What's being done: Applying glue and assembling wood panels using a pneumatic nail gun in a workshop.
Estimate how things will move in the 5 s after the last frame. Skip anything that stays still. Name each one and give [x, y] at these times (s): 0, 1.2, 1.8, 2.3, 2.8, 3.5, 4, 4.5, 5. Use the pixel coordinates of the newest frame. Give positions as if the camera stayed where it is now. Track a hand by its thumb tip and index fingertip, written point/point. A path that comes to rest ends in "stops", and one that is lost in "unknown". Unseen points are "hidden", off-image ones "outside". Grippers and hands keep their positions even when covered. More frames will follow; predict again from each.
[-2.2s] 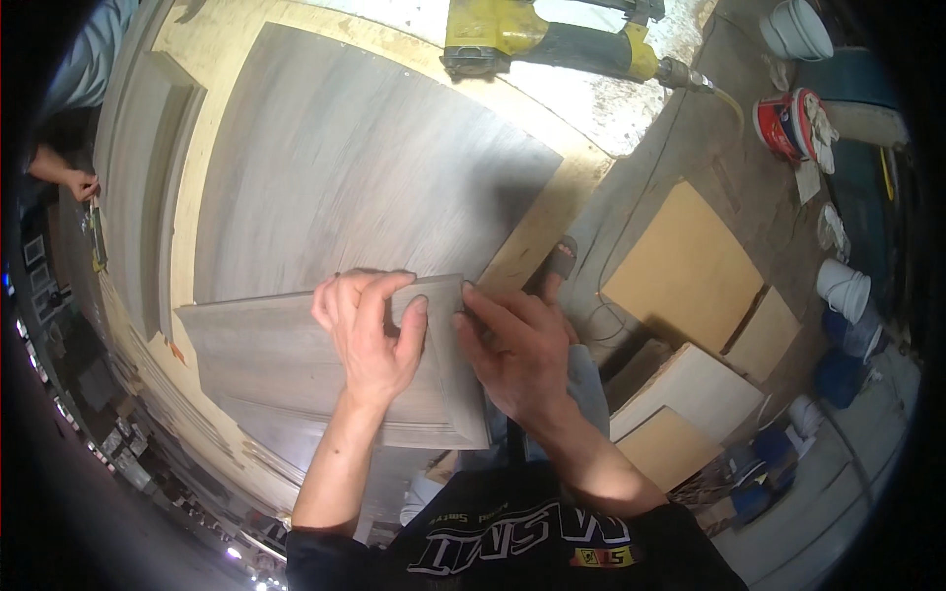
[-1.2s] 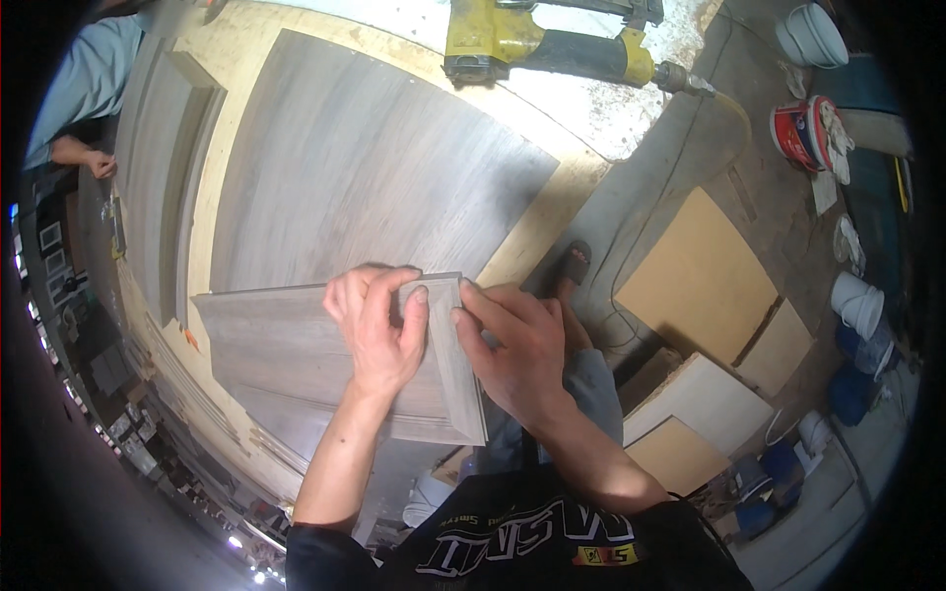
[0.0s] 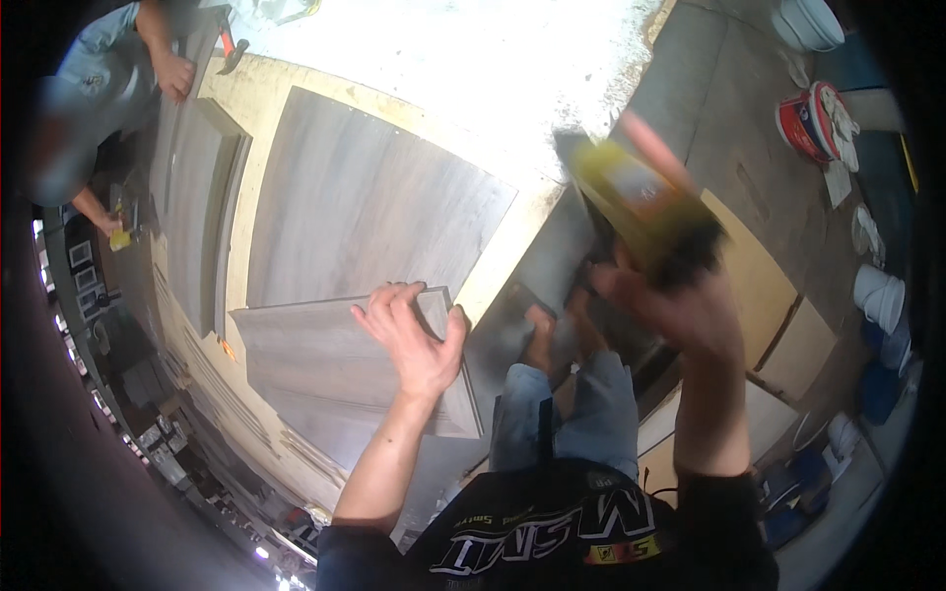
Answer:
grey wooden cabinet door panel: [347, 358] [371, 347] [373, 348] [367, 346] [357, 360] [341, 355] [391, 321] [358, 357] [363, 348]
yellow pneumatic nail gun: [639, 204] [533, 348] [532, 346] [533, 345] [623, 315] [498, 20] stops
left hand: [455, 313]/[417, 284] [449, 338]/[425, 303] [455, 337]/[425, 304] [454, 338]/[428, 304] [463, 327]/[435, 300] [450, 419]/[435, 408] [468, 435]/[452, 415] [390, 417]/[370, 421] [375, 403]/[365, 412]
right hand: [601, 281]/[620, 135] [540, 378]/[514, 316] [532, 380]/[513, 315] [538, 379]/[512, 314] [616, 367]/[605, 259] [435, 289]/[424, 262] [559, 367]/[555, 351] [383, 368]/[378, 348] [350, 297]/[318, 283]

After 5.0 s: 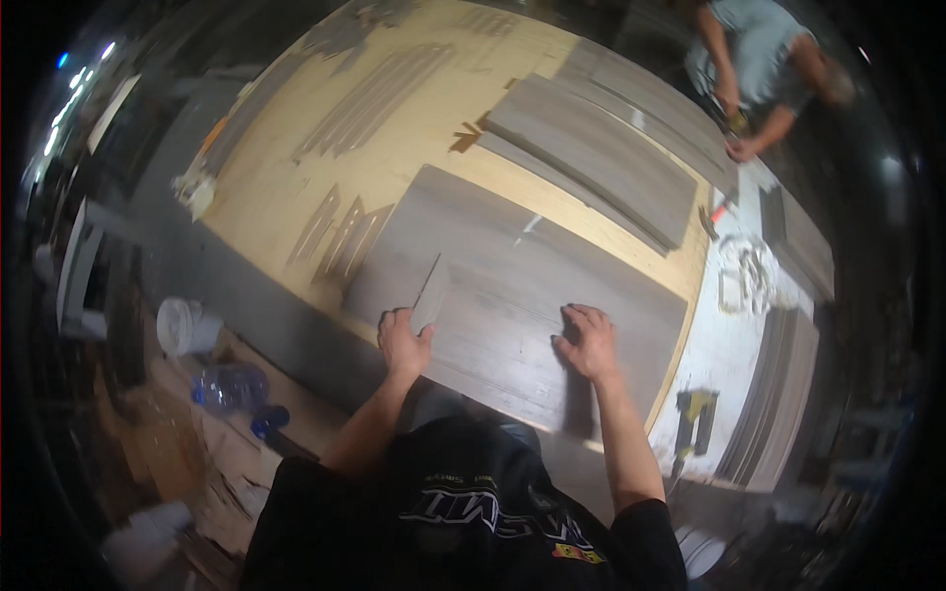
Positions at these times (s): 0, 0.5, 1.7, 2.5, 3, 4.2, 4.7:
grey wooden cabinet door panel: [520, 347] [501, 336] [497, 316] [544, 348] [555, 351] [550, 362] [527, 354]
short mitred grey wood strip: [315, 226] [315, 226] [350, 206] [649, 368] [632, 361] [622, 381] [598, 395]
left hand: [431, 330]/[410, 313] [425, 371]/[413, 325] [352, 250]/[346, 247] [622, 328]/[630, 312] [618, 326]/[623, 317] [626, 324]/[625, 311] [621, 346]/[620, 329]
right hand: [562, 340]/[571, 311] [544, 319]/[548, 291] [536, 341]/[551, 325] [621, 383]/[645, 374] [610, 372]/[633, 362] [615, 429]/[609, 432] [568, 431]/[551, 438]

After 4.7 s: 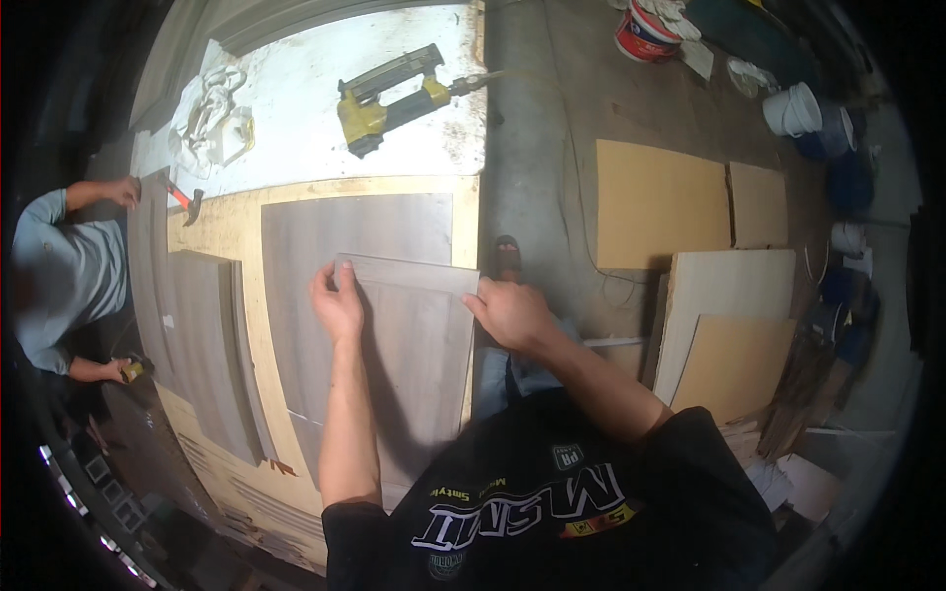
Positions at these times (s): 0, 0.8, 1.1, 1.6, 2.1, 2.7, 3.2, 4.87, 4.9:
grey wooden cabinet door panel: [409, 362] [393, 364] [392, 365] [396, 361] [396, 361] [398, 356] [400, 358] [402, 410] [402, 409]
yellow pneumatic nail gun: [387, 103] [373, 116] [391, 123] [563, 289] [525, 313] [524, 309] [553, 302] [529, 317] [527, 318]
short mitred grey wood strip: [409, 276] [397, 276] [399, 277] [407, 269] [416, 271] [415, 268] [413, 266] [479, 373] [479, 372]
left hand: [346, 264]/[334, 265] [468, 309]/[444, 275] [469, 309]/[448, 274] [463, 295]/[443, 266] [456, 299]/[438, 268] [458, 299]/[438, 269] [465, 295]/[447, 267] [477, 350]/[440, 343] [477, 350]/[440, 344]
right hand: [467, 298]/[487, 304] [382, 126]/[353, 117] [391, 146]/[351, 117] [561, 320]/[544, 263] [525, 341]/[504, 290] [526, 341]/[503, 289] [556, 331]/[533, 278] [556, 339]/[508, 311] [551, 338]/[504, 315]

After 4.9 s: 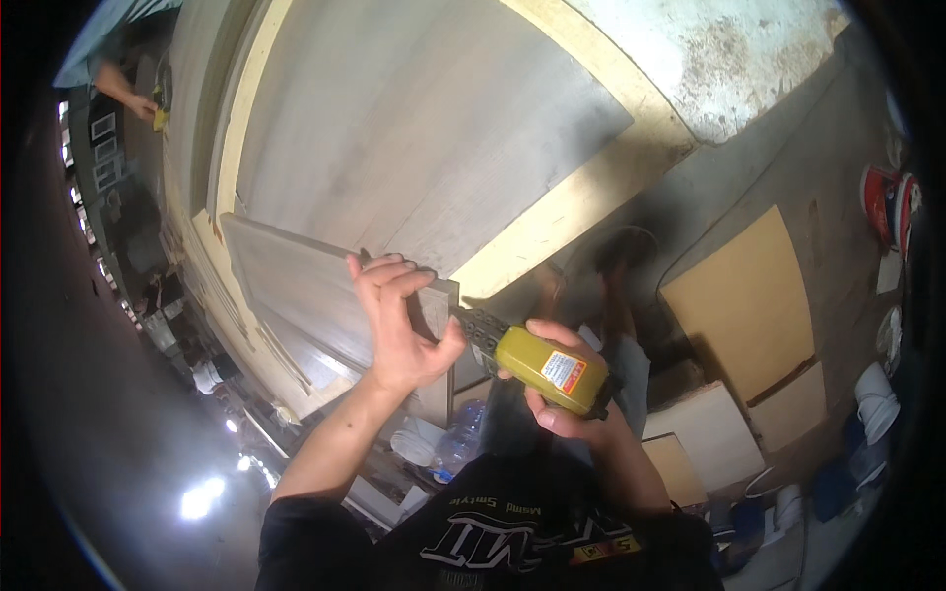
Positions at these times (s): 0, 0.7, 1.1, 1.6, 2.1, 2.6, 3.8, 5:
grey wooden cabinet door panel: [328, 303] [333, 309] [329, 309] [301, 316] [323, 288] [322, 216] [383, 280] [350, 237]
yellow pneumatic nail gun: [544, 366] [540, 359] [559, 364] [642, 12] outside stops
short mitred grey wood strip: [438, 352] [438, 353] [438, 355] [458, 339] [476, 325] [448, 116] [479, 154] [453, 75]
left hand: [463, 319]/[426, 277] [462, 316]/[423, 274] [458, 308]/[428, 271] [460, 339]/[414, 306] [465, 365]/[468, 335] [333, 307]/[303, 294] [391, 384]/[360, 373] [273, 288]/[278, 282]
right hand: [540, 415]/[528, 323] [532, 406]/[523, 319] [541, 411]/[540, 320] [670, 69]/outside [423, 244]/[395, 192] [581, 232]/[557, 150] [587, 250]/[551, 197] [396, 34]/outside

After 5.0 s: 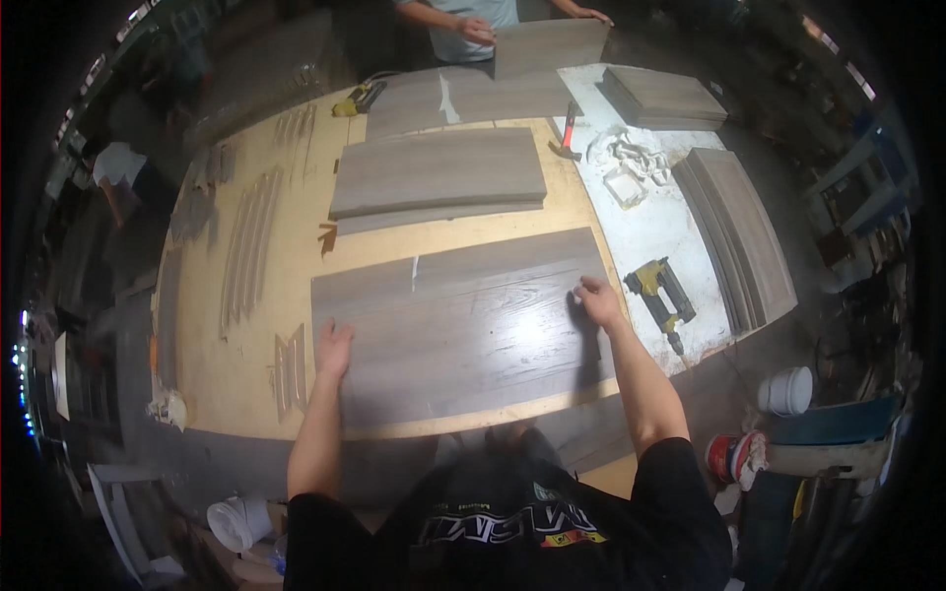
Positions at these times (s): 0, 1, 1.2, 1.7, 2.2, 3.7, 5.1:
grey wooden cabinet door panel: [466, 347] [473, 351] [472, 352] [474, 356] [457, 336] [439, 356] [475, 366]
short mitred grey wood strip: [588, 325] [590, 321] [587, 320] [590, 326] [562, 295] hidden [578, 330]
left hand: [347, 326]/[332, 321] [373, 411]/[355, 378] [370, 412]/[349, 378] [350, 332]/[336, 322] [442, 306]/[441, 300] [386, 407]/[386, 400] [364, 412]/[354, 383]
right hand: [575, 291]/[582, 280] [594, 365]/[592, 344] [590, 364]/[590, 338] [589, 305]/[596, 303] [461, 302]/[457, 295] [369, 307]/[371, 304] [596, 364]/[594, 345]

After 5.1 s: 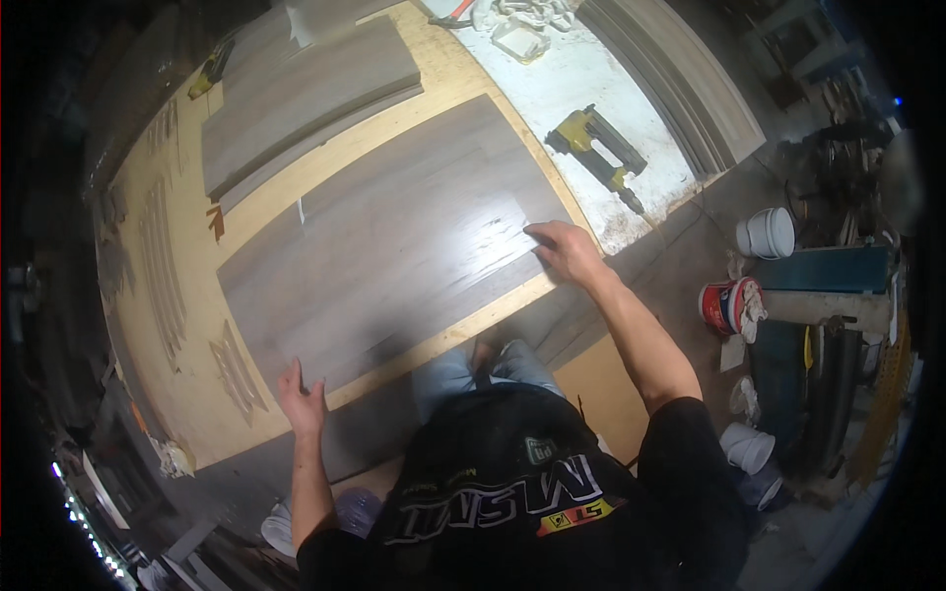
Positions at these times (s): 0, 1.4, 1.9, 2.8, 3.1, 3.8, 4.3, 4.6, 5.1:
grey wooden cabinet door panel: [406, 293] [387, 278] stops
yellow pneumatic nail gun: [594, 148] [571, 248] [567, 242] [577, 291] [510, 339] [328, 370] [323, 375] [319, 376] [313, 370]
left hand: [319, 385]/[296, 360] [481, 286]/[484, 256] [482, 284]/[484, 255] [449, 304]/[443, 275] [341, 370]/[312, 356] [330, 382]/[303, 366] [329, 380]/[304, 364] [328, 384]/[308, 372] [323, 381]/[320, 383]
right hand: [541, 248]/[530, 227] [562, 256]/[554, 226] [555, 250]/[551, 217] [576, 308]/[563, 258] [501, 358]/[486, 312] [333, 392]/[312, 367] [327, 399]/[309, 370] [323, 401]/[306, 371] [316, 395]/[302, 366]

